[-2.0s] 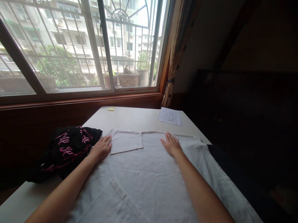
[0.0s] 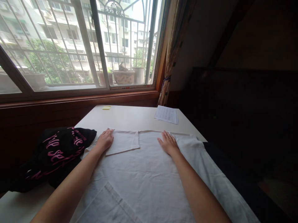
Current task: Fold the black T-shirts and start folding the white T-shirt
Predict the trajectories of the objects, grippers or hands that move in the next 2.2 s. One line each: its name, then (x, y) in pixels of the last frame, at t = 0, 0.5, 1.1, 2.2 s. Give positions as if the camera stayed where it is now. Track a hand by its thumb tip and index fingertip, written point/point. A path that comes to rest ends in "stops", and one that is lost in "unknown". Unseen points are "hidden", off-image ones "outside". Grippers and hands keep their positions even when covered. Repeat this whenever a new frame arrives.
left hand: (112, 136)/(113, 130) (112, 137)/(111, 130) (112, 136)/(111, 130) (137, 139)/(137, 132)

